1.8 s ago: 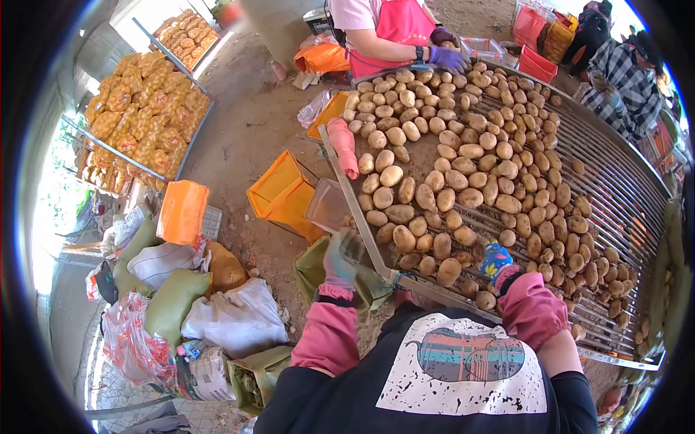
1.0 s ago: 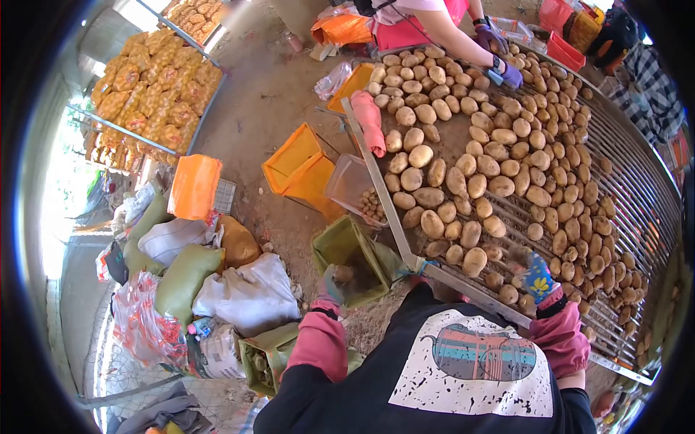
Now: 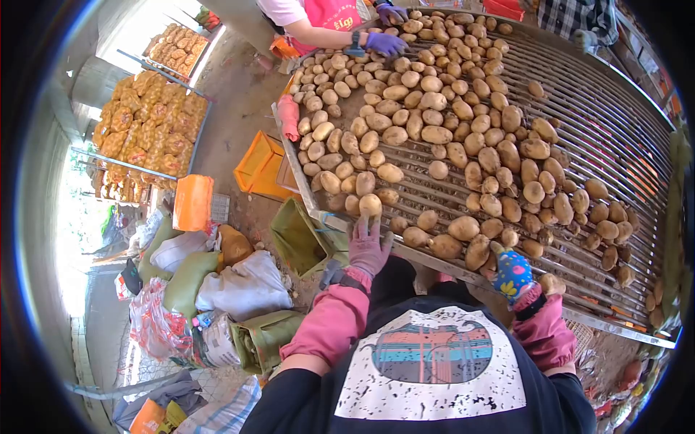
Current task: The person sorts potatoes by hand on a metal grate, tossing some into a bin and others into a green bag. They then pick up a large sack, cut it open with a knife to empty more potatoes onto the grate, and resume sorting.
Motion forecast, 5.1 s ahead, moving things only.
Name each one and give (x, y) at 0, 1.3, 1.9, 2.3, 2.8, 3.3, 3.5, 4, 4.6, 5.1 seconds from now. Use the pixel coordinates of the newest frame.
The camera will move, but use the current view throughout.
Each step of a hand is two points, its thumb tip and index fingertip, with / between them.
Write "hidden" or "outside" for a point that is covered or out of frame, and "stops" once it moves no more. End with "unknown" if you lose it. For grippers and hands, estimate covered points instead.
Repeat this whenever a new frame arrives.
large knobbly potato: (464, 228) (457, 217) (408, 176) (415, 176) stops
large oblong potato: hidden hidden hidden hidden (537, 168) (527, 157) (524, 164) (447, 193) (434, 206) (434, 206)
left hand: (389, 236)/(376, 215) (471, 267)/(483, 230) (403, 223)/(386, 192) stops
right hand: (486, 275)/(495, 244) (498, 236)/(508, 224) (552, 205)/(565, 183) (534, 200)/(546, 168) (474, 148)/(487, 135) (520, 160)/(535, 154) (521, 168)/(532, 159) (443, 205)/(460, 177) (473, 210)/(469, 195) (574, 200)/(588, 190)

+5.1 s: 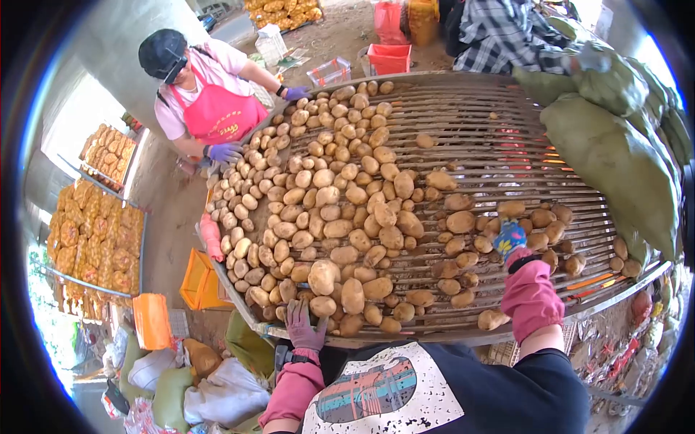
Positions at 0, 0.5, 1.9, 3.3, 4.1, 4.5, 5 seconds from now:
small knife: hidden hidden hidden (574, 330) (512, 275) (483, 265) (531, 204)
left hand: (326, 318)/(304, 302) (326, 320)/(305, 304) (335, 307)/(308, 307) (333, 306)/(305, 307) (469, 276)/(482, 268) (478, 255)/(493, 252) (502, 201)/(492, 173)
right hand: (489, 233)/(501, 216) (428, 255)/(444, 247) (508, 250)/(504, 244) (585, 316)/(577, 303) (542, 284)/(537, 266) (512, 262)/(484, 273) (525, 215)/(521, 216)

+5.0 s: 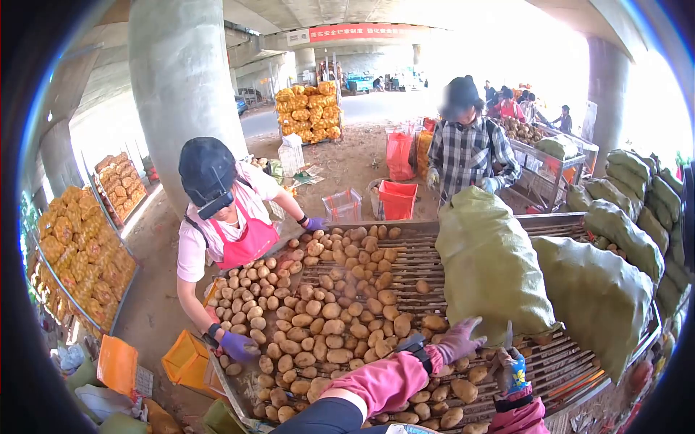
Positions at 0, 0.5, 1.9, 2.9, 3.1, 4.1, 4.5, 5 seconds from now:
small knife: (508, 339) (508, 329) (488, 287) (480, 257) (481, 253) (509, 340) (513, 351) (501, 335)
left hand: (484, 339)/(477, 317) (494, 325)/(488, 287) (476, 309)/(474, 296) (488, 319)/(480, 298) (488, 320)/(479, 299) (478, 329)/(466, 300) (494, 318)/(495, 287) (488, 320)/(493, 285)
right hand: (502, 348)/(499, 349) (505, 335)/(504, 336) (486, 283)/(485, 286) (479, 254)/(478, 255) (480, 251)/(479, 253) (513, 347)/(507, 352) (512, 354)/(507, 357) (502, 330)/(497, 332)

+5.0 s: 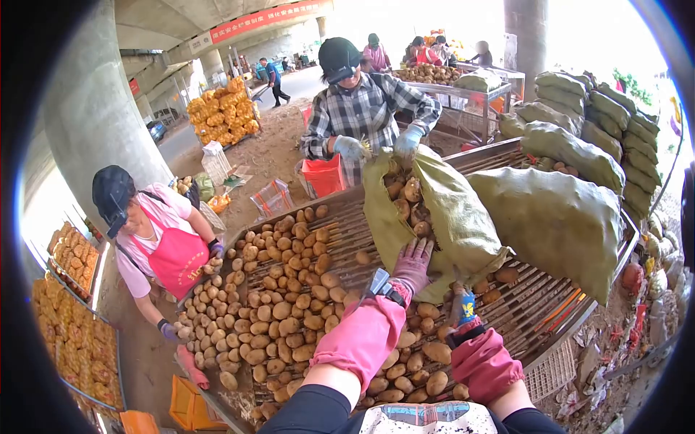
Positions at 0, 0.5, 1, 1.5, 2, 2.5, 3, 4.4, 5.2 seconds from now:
small knife: (456, 289) (435, 253) (417, 250) (471, 232) (480, 217) (566, 300) (603, 259) (568, 225) (547, 218)
left hand: (437, 277)/(430, 239) (420, 265)/(417, 248) (412, 278)/(411, 271) (409, 280)/(405, 271) (405, 292)/(395, 271) (402, 394)/(394, 377) (456, 389)/(449, 373) (451, 397)/(436, 383) (465, 393)/(447, 377)
right hand: (456, 283)/(451, 286) (434, 247)/(433, 252) (425, 257)/(424, 263) (465, 241)/(475, 236) (480, 230)/(482, 227) (565, 304)/(564, 302) (607, 259)/(602, 263) (569, 228)/(569, 229) (543, 215)/(545, 218)

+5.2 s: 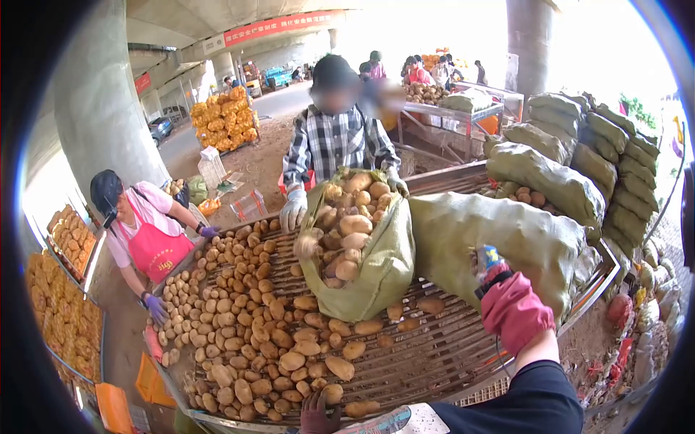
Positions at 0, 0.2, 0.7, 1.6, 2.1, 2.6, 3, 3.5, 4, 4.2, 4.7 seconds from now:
small knife: (478, 250) (470, 250) (444, 245) hidden hidden hidden hidden hidden hidden (425, 277) (501, 322)
right hand: (475, 246)/(475, 249) (464, 247)/(464, 252) (443, 237)/(443, 239) unknown

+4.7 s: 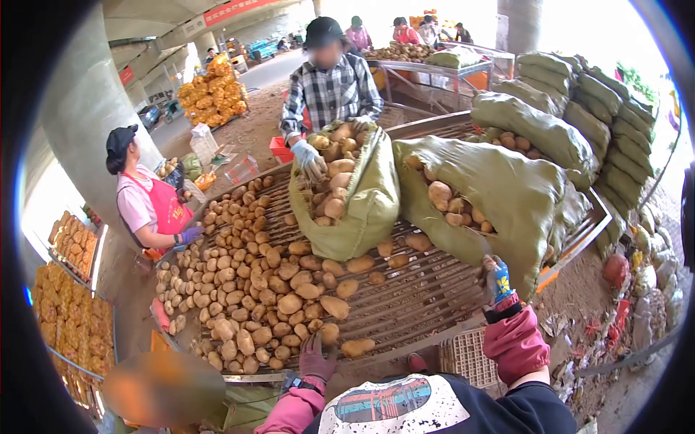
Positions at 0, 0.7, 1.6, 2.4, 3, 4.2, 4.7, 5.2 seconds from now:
small knife: (486, 252) (545, 249) (518, 243) (525, 246) (518, 249) (495, 253) (490, 262) (504, 264)
right hand: (487, 255)/(483, 259) (549, 251)/(545, 258) (523, 246)/(519, 255) (527, 250)/(525, 259) (516, 253)/(515, 262) (481, 260)/(477, 267) (490, 265)/(487, 268) (503, 261)/(498, 270)

